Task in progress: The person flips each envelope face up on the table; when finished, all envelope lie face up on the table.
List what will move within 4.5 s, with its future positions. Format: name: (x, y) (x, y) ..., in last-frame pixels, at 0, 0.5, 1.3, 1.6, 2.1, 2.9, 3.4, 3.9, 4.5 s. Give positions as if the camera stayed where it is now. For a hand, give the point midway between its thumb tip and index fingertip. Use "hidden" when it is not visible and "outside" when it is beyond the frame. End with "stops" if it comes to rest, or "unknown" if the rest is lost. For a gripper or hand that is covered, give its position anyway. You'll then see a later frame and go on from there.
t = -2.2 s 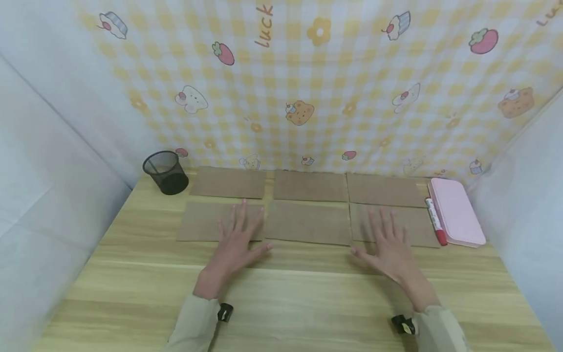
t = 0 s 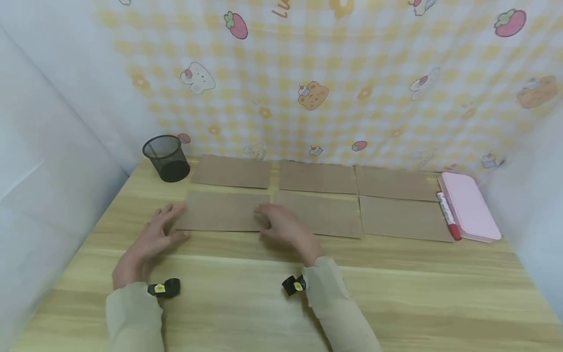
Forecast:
brown paper envelope: (223, 211) (222, 213) (220, 205) (217, 206) (214, 202) (216, 202) (220, 206) stops
left hand: (181, 219) (181, 223) (174, 211) (168, 209) (164, 204) (168, 207) (178, 209) (178, 210) (179, 217)
right hand: (255, 226) (250, 228) (255, 208) (258, 200) (257, 203) (256, 198) (253, 210) (246, 217) (246, 224)

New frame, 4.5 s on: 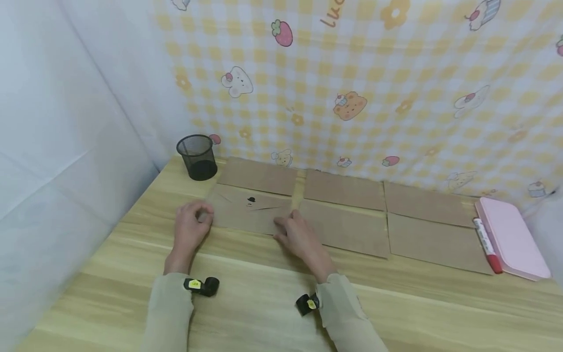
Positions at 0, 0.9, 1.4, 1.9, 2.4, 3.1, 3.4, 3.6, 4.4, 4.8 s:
brown paper envelope: (258, 176) (258, 176) (258, 176) (258, 176) (258, 176) (260, 176) (259, 174) (259, 171) (264, 167) (265, 165)
left hand: (205, 215) (200, 208) (203, 187) (230, 179) (237, 175) (233, 176) (231, 176) (226, 174) (229, 160) (224, 153)
right hand: (270, 229) (270, 224) (278, 192) (278, 180) (277, 191) (280, 190) (281, 187) (283, 181) (297, 166) (299, 165)

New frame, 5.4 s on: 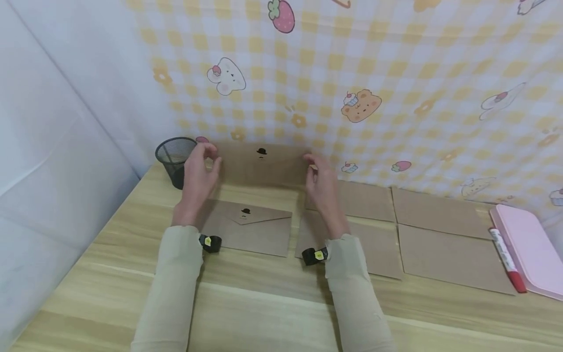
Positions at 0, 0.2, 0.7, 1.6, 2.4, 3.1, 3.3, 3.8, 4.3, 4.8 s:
brown paper envelope: (262, 165) (262, 164) (260, 164) (258, 180) stops
left hand: (213, 154) (215, 155) (219, 153) (222, 167) (217, 180) (218, 186) (225, 174) (292, 217) (309, 232) (309, 239)
right hand: (305, 162) (302, 162) (293, 168) (281, 181) (281, 193) (281, 196) (293, 173) (378, 229) (391, 249) (383, 259)

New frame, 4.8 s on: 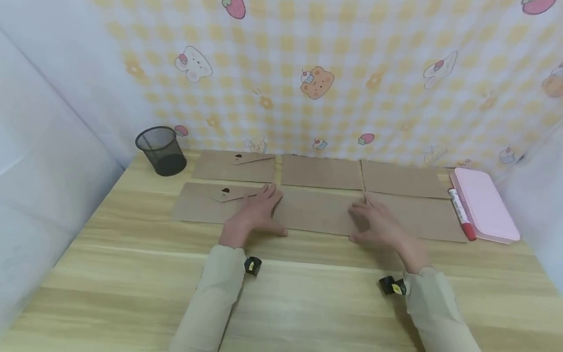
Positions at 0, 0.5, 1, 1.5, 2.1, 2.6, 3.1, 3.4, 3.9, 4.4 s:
brown paper envelope: (318, 212) (320, 207) (322, 204) (322, 203) (324, 196) (323, 194) (321, 203) (322, 205) (319, 210) (320, 211)
left hand: (281, 211) (282, 214) (285, 208) (281, 200) (279, 187) (275, 178) (279, 192) (279, 198) (284, 212) (285, 212)
right hand: (348, 224) (349, 221) (354, 209) (366, 200) (367, 194) (363, 193) (356, 198) (351, 206) (347, 216) (348, 217)

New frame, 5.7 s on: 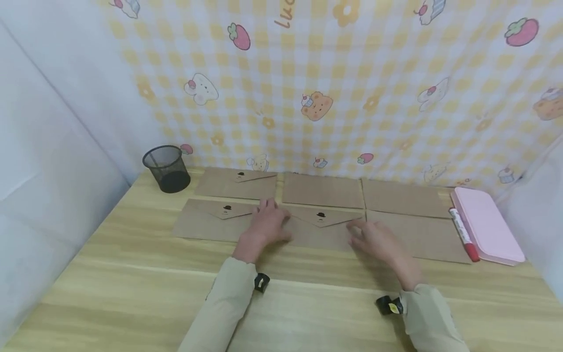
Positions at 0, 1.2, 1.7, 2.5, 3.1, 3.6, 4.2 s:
brown paper envelope: (323, 191) (323, 191) (321, 187) (322, 188) (323, 179) (323, 177) (328, 173)
left hand: (289, 227) (295, 196) (293, 195) (283, 185) (284, 177) (281, 173) (286, 169)
right hand: (347, 234) (355, 199) (355, 202) (362, 187) (359, 182) (360, 179) (369, 173)

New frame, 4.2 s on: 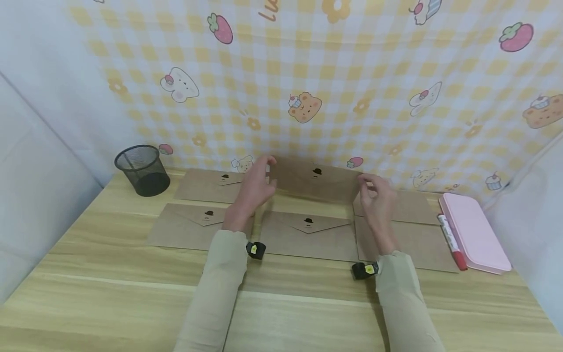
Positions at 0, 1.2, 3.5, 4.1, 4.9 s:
brown paper envelope: (316, 182) (313, 189) (308, 196) stops
left hand: (272, 172) (272, 179) (276, 199) (351, 225) (371, 253)
right hand: (359, 179) (344, 184) (342, 199) (446, 249) (444, 264)

